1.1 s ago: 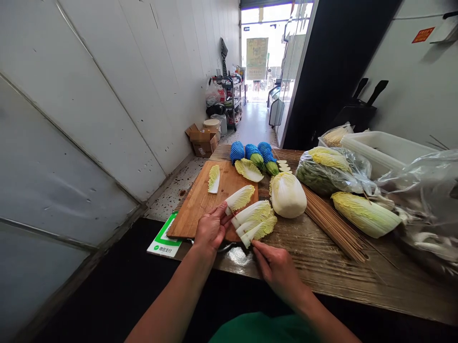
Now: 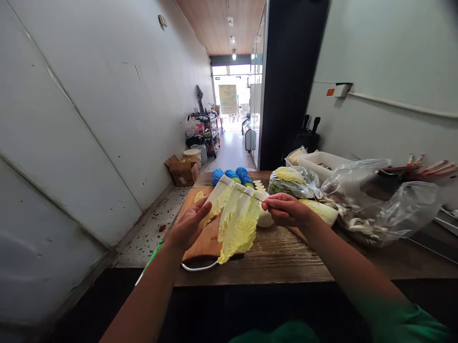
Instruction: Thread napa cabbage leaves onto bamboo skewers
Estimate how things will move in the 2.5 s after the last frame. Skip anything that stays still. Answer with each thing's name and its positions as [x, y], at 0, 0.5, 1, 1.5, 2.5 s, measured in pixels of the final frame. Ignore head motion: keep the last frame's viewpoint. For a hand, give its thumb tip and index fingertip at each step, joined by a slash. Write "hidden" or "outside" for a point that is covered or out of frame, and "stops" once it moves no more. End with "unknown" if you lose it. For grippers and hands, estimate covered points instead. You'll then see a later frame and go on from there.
bamboo skewer with cabbage leaves: [239, 219] [259, 214] [234, 225] [232, 227] [230, 228]
small pale cabbage leaf: [218, 197] [236, 199] [225, 207] [222, 213] [221, 215]
left hand: [208, 203]/[215, 197] [220, 205]/[224, 198] [214, 209]/[219, 205] [211, 219]/[214, 215] [211, 222]/[214, 219]
right hand: [266, 202]/[263, 211] [282, 209]/[277, 217] [239, 246]/[234, 246] [233, 246]/[229, 249] [228, 247]/[228, 257]

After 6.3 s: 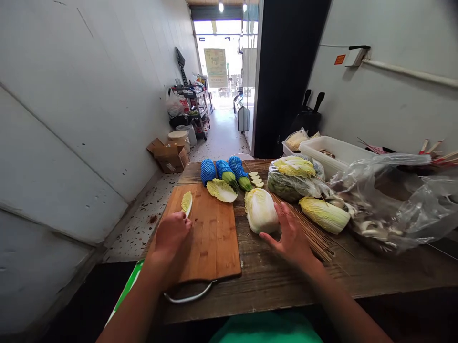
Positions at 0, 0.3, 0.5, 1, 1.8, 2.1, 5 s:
narrow cabbage leaf: hidden hidden [205, 239] [264, 252] [202, 250] stops
broad yellow cabbage leaf: [222, 191] [222, 191] [222, 191] [222, 191] [222, 191] [210, 188] [200, 193]
right hand: [264, 232]/[276, 205] [299, 232]/[301, 231] [304, 233]/[305, 237] [302, 230]/[300, 229] [233, 208]/[234, 207] [217, 200]/[218, 199] outside

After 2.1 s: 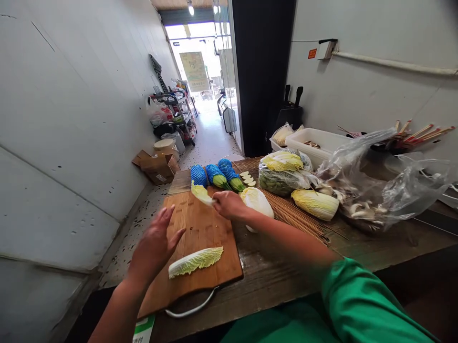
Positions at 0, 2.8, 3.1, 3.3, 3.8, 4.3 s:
broad yellow cabbage leaf: [203, 194] [193, 201] [188, 197] stops
steel cleaver: [437, 222] outside outside outside outside [433, 215]
long yellow-green napa cabbage: [315, 204] [315, 204] [315, 204] [315, 204] [310, 194] [336, 194]
left hand: [183, 228]/[174, 207] [189, 194]/[188, 195] unknown
right hand: [211, 206]/[212, 205] outside outside outside outside [443, 251]/[439, 271]

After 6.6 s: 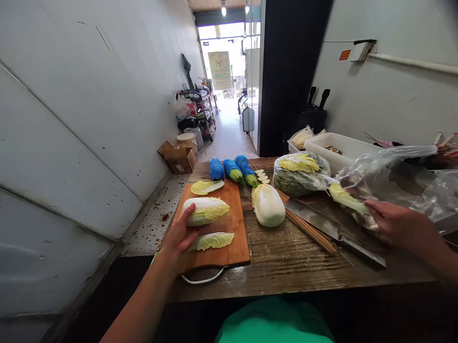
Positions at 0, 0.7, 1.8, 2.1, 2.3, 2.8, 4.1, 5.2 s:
long yellow-green napa cabbage: [205, 211] [195, 221] [252, 192] [255, 191] [254, 191] [251, 190] [197, 220] [184, 215]
cupped yellow cabbage leaf: [348, 199] [222, 202] hidden hidden hidden hidden hidden hidden
wide frilly cabbage leaf: hidden hidden [218, 210] [224, 205] [219, 200] [221, 200] hidden hidden
left hand: [197, 206]/[200, 202] [181, 212]/[190, 208] [207, 206]/[206, 200] [217, 193]/[215, 189] [209, 183]/[207, 174] [231, 221]/[238, 217] [187, 231]/[171, 212] unknown
right hand: [370, 213]/[362, 205] [221, 229]/[221, 212] [255, 192]/[251, 184] [261, 188]/[253, 184] [261, 188]/[253, 184] [256, 188]/[250, 183] [224, 212]/[214, 192] [223, 195]/[217, 191]

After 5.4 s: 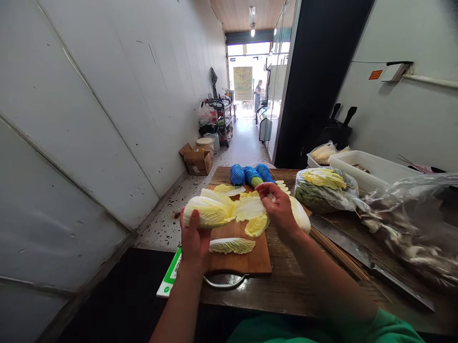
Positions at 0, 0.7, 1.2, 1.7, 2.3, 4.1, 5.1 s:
long yellow-green napa cabbage: [208, 212] [200, 217] [212, 226] [227, 223] [255, 208] [231, 229] [235, 230]
pale yellow cabbage leaf: hidden [223, 205] [249, 201] [250, 194] hidden hidden hidden
left hand: [195, 210]/[190, 202] [187, 213]/[195, 204] [196, 219]/[200, 212] [218, 213]/[223, 208] [229, 201]/[228, 197] [225, 219]/[236, 209] [239, 238]/[218, 203]
right hand: [263, 199]/[257, 192] [250, 200]/[249, 196] [250, 202]/[250, 193] [231, 212]/[232, 197] [255, 196]/[255, 192] [265, 222]/[256, 211] [243, 232]/[231, 209]

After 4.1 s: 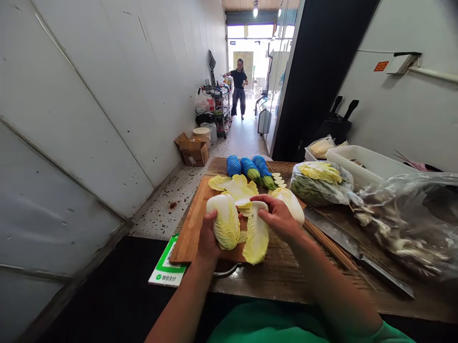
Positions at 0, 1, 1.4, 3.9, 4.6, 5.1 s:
long yellow-green napa cabbage: [224, 220] [228, 221] [234, 218] [209, 210] [234, 217] [239, 217]
left hand: [218, 210]/[229, 200] [231, 230]/[211, 194] [241, 228]/[218, 193] [201, 210]/[198, 199] [226, 215]/[221, 202] [233, 211]/[231, 202]
right hand: [258, 214]/[250, 202] [235, 223]/[223, 200] [244, 220]/[233, 199] [244, 167]/[244, 167] [238, 229]/[238, 204] [239, 223]/[237, 206]

